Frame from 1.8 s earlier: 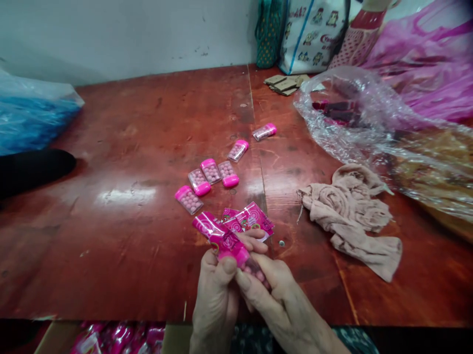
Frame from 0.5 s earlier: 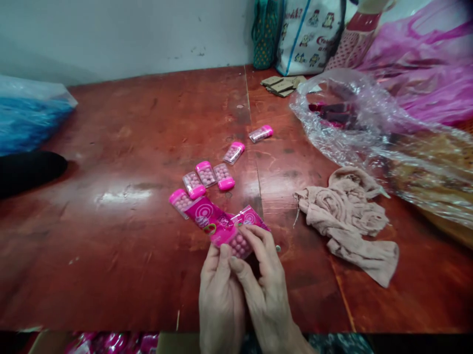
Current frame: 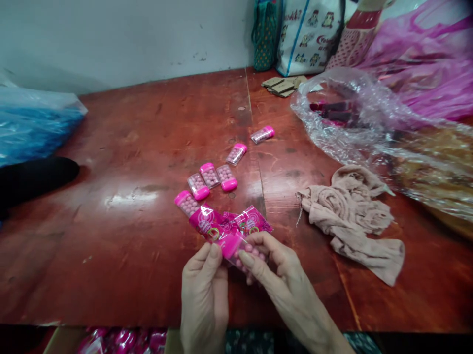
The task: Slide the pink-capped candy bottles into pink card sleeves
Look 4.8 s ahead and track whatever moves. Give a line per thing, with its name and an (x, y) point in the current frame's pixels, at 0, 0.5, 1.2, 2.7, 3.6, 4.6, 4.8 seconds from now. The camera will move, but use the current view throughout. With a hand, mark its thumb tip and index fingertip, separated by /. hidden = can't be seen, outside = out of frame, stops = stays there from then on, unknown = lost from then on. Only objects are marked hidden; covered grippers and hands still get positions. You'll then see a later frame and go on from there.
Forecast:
pink-capped candy bottle: (242, 253) (238, 254) (240, 251) (243, 264) (236, 256) (218, 260) (220, 261)
pink printed sleeve: (210, 224) (212, 222) (212, 228) (218, 233) (210, 237) (191, 250) (186, 265)
left hand: (220, 244)/(224, 242) (216, 242)/(228, 242) (216, 246)/(229, 245) (232, 255)/(238, 248) (208, 252)/(227, 243) (193, 259)/(209, 252) (190, 262)/(198, 257)
right hand: (244, 255)/(238, 255) (239, 261)/(232, 244) (248, 254)/(236, 238) (245, 273)/(249, 235) (237, 268)/(243, 223) (228, 268)/(221, 271) (228, 266)/(221, 271)

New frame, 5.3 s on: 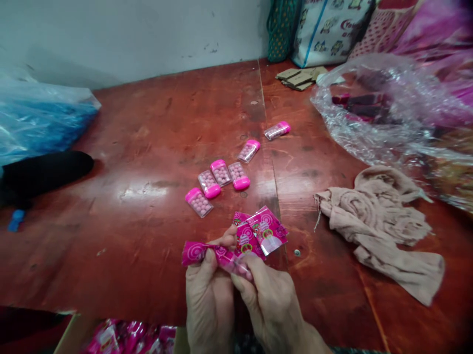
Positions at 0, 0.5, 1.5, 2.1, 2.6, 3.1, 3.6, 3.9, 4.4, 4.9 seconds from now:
pink-capped candy bottle: (236, 265) (228, 270) (239, 279) (236, 278) (236, 269) (238, 259) (259, 264) (256, 265) (253, 269) (237, 250)
pink printed sleeve: (208, 256) (209, 257) (205, 267) (200, 259) (210, 249) (225, 237) (269, 230) (272, 239) (270, 245) (231, 225)
left hand: (209, 247)/(218, 245) (197, 250)/(190, 240) (199, 276)/(210, 253) (210, 269)/(227, 254) (222, 261)/(235, 252) (242, 258)/(252, 242) (270, 274)/(272, 264) (266, 276)/(274, 267) (272, 284)/(242, 238) (235, 253)/(237, 241)
right hand: (242, 278)/(235, 276) (240, 288)/(224, 256) (240, 285)/(229, 269) (228, 289)/(231, 298) (237, 279)/(229, 280) (251, 266)/(238, 267) (258, 244)/(255, 254) (254, 258)/(254, 264) (244, 267)/(251, 281) (250, 270)/(252, 237)

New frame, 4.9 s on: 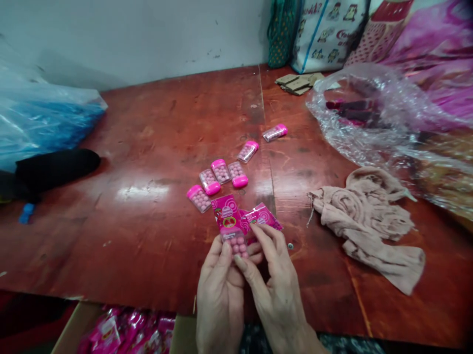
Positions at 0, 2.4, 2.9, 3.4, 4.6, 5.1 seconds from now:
pink-capped candy bottle: (275, 133) (275, 133) (275, 133) (279, 130) (285, 165) (285, 165)
pink-capped candy bottle: (248, 151) (248, 151) (248, 151) hidden (241, 179) (257, 176)
crumpled beige cloth: (370, 222) (370, 222) (370, 222) hidden (376, 211) (381, 209)

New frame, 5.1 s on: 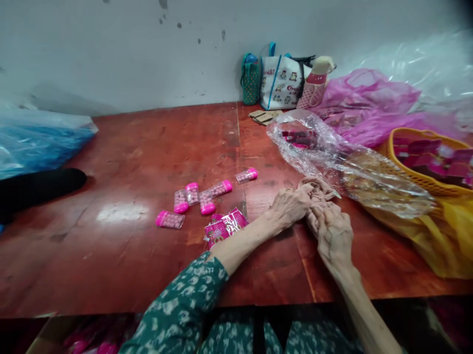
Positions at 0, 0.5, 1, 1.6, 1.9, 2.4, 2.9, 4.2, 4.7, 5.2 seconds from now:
pink-capped candy bottle: (246, 175) (246, 175) (246, 175) (246, 175) (246, 175) (246, 175) (247, 173) (233, 251) (233, 252) (228, 249)
pink-capped candy bottle: (170, 220) (173, 220) (193, 219) stops
pink-capped candy bottle: (180, 202) (181, 201) (191, 198) stops
pink printed sleeve: (236, 223) (236, 223) (234, 223) (229, 241) (227, 236) (225, 242) (202, 232) (199, 240) (206, 242) (198, 234)
left hand: (307, 201)/(309, 199) (177, 200)/(172, 189) (204, 213)/(203, 208) (233, 228)/(230, 226) (228, 228)/(227, 227) (223, 242)/(215, 243) (197, 229)/(194, 229) (193, 235)/(193, 236) (204, 237)/(204, 226) (206, 236)/(212, 228)
right hand: (319, 209)/(311, 219) (234, 231)/(233, 227) (241, 225)/(234, 224) (233, 237)/(233, 250) (231, 241)/(229, 240) (233, 240)/(228, 250) (242, 173)/(245, 173) (235, 265)/(233, 237) (242, 264)/(236, 238) (233, 271)/(233, 237)

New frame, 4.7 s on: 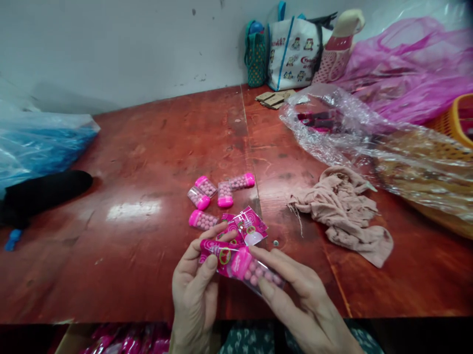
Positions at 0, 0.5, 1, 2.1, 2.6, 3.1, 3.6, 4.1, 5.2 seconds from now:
pink-capped candy bottle: (256, 272) (247, 267) (252, 262) (251, 254) (223, 269) hidden hidden hidden hidden
pink printed sleeve: (220, 256) (210, 244) (228, 242) (235, 238) (238, 288) hidden hidden hidden hidden
crumpled beige cloth: (342, 209) (342, 209) (342, 209) (342, 209) (342, 209) (340, 203) (340, 200) (340, 212) (340, 212)
left hand: (217, 249)/(216, 234) (220, 247)/(225, 235) (233, 250)/(240, 244) (247, 248)/(251, 249) unknown
right hand: (267, 284)/(256, 250) (254, 289)/(252, 250) (257, 284)/(256, 249) (250, 269)/(255, 235) (228, 307)/(225, 276) (330, 217)/(326, 217) (340, 212)/(337, 207) (250, 231)/(247, 233) (250, 240)/(245, 242)

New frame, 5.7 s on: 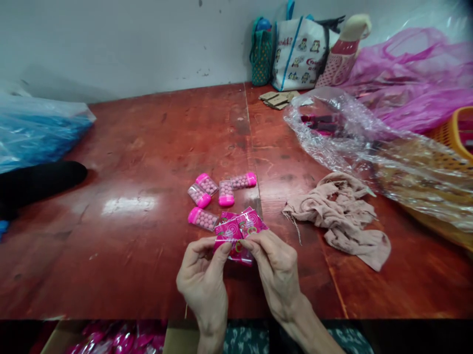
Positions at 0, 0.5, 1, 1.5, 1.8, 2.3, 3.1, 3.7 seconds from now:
pink-capped candy bottle: (244, 181) (244, 181) (243, 182) (250, 215) (235, 258) (245, 254) (245, 254) (243, 258)
pink printed sleeve: (235, 250) (221, 248) (199, 245) (193, 250) (196, 250) (204, 247) (213, 234) (216, 229)
left hand: (227, 242)/(217, 241) (214, 250)/(220, 247) (189, 243)/(188, 242) (173, 246)/(180, 243) (186, 248)/(189, 245) (194, 244)/(198, 242) (219, 238)/(217, 233) (220, 243)/(227, 235)
right hand: (248, 240)/(241, 248) (233, 245)/(231, 252) (228, 186)/(230, 184) (246, 221)/(243, 195) (236, 278)/(233, 234) (244, 270)/(245, 230) (249, 266)/(244, 236) (245, 271)/(245, 239)

